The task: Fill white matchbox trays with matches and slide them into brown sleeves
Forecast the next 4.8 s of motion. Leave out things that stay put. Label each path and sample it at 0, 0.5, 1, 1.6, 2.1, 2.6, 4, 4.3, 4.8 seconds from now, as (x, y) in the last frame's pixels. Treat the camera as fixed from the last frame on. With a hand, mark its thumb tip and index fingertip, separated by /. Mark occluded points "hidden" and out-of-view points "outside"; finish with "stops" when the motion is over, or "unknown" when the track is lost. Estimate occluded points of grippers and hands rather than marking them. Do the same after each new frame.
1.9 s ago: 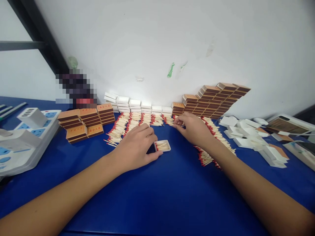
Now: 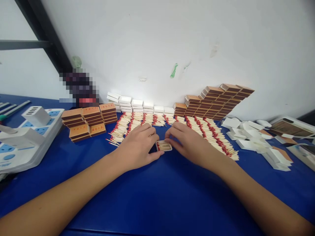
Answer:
red-tipped match: hidden hidden hidden hidden hidden hidden hidden (172, 127) (164, 142)
right hand: (169, 137)/(168, 140) (184, 126)/(184, 128) (183, 124)/(184, 127) (182, 124)/(183, 128) (180, 126)/(181, 129) (177, 128)/(180, 132) (175, 125)/(173, 124) (174, 126)/(176, 129) (165, 140)/(168, 143)

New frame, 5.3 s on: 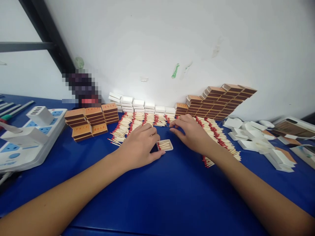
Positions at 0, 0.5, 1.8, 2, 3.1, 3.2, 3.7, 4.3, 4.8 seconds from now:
red-tipped match: hidden (179, 121) (174, 133) (165, 142) hidden hidden hidden hidden hidden
right hand: (171, 129)/(170, 130) (180, 121)/(179, 123) (178, 132)/(179, 135) (171, 141)/(171, 145) (164, 144)/(165, 148) (165, 144)/(165, 147) (166, 145)/(164, 150) (187, 125)/(186, 126) (182, 124)/(183, 126)

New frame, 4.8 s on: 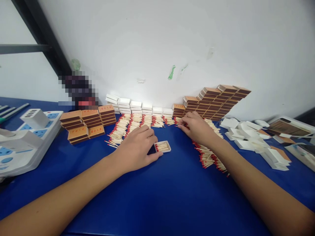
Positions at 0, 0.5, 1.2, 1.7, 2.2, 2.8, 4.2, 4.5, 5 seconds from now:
red-tipped match: hidden (176, 126) (175, 129) (160, 145) hidden hidden hidden hidden hidden
red-tipped match: hidden hidden hidden hidden hidden (210, 165) (177, 162) hidden hidden
left hand: (162, 152)/(156, 146) (162, 152)/(156, 145) (161, 152)/(155, 144) (161, 152)/(155, 145) (167, 157)/(161, 150) (175, 172)/(169, 160) stops
right hand: (179, 125)/(181, 127) (178, 125)/(180, 128) (176, 126)/(177, 129) (164, 143)/(163, 147) (219, 158)/(215, 161) (212, 164)/(205, 166) (185, 164)/(185, 167) (204, 158)/(202, 162) (210, 162)/(209, 166)

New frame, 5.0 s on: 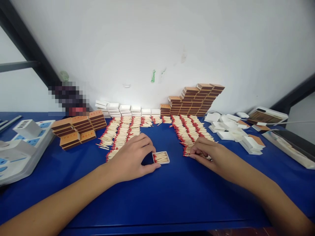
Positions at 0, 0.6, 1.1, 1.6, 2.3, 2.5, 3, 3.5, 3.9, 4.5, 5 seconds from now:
red-tipped match: (188, 155) (190, 156) (166, 157) hidden hidden hidden hidden hidden hidden hidden hidden
red-tipped match: hidden hidden hidden (191, 154) (181, 156) (165, 157) hidden hidden hidden hidden hidden
red-tipped match: hidden hidden hidden hidden hidden hidden hidden (189, 153) (188, 155) (188, 155) (161, 162)
right hand: (191, 154)/(191, 158) (194, 155)/(193, 160) (173, 156)/(173, 159) (197, 154)/(193, 157) (185, 155)/(186, 158) (171, 157)/(171, 159) (195, 152)/(192, 154) (192, 152)/(192, 155) (191, 153)/(189, 155) (190, 152)/(191, 156) (164, 162)/(164, 164)

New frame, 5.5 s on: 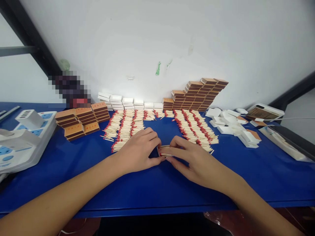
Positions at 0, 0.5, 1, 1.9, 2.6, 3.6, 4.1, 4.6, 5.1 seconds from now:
white matchbox tray: (165, 151) (165, 151) (165, 151) (165, 151) (165, 151) (165, 151) (165, 151) (156, 136) (147, 125)
left hand: (164, 158)/(159, 151) (164, 158)/(159, 150) (164, 157)/(159, 150) (165, 158)/(160, 148) (164, 157)/(158, 149) (159, 151)/(155, 143) (158, 148)/(154, 140) (155, 142)/(150, 136) (146, 131)/(141, 125)
right hand: (171, 157)/(160, 155) (172, 158)/(159, 154) (171, 158)/(159, 152) (172, 149)/(164, 144) (171, 154)/(162, 152) (178, 95)/(175, 89) (180, 94)/(176, 92) (167, 103)/(165, 101) (169, 101)/(163, 98)

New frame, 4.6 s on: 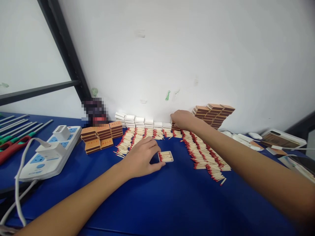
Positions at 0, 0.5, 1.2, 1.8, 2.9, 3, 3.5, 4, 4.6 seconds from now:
white matchbox tray: (166, 157) (158, 145) (162, 145) (164, 148) (165, 156) (165, 155) hidden hidden hidden
brown matchbox sleeve: hidden hidden (180, 148) (177, 149) (167, 156) (167, 154) (106, 138) (108, 140) hidden
left hand: (165, 163)/(160, 155) (156, 150)/(152, 144) (159, 151)/(157, 141) (160, 153)/(160, 143) (168, 167)/(165, 151) (168, 164)/(165, 149) (103, 139)/(102, 135) (104, 142)/(104, 136) (126, 137)/(128, 133)
right hand: (176, 124)/(174, 121) (178, 122)/(173, 119) (178, 153)/(175, 145) (176, 153)/(172, 144) (171, 166)/(163, 143) (171, 165)/(163, 142) (174, 158)/(165, 148) (174, 159)/(166, 155) (174, 157)/(167, 156)

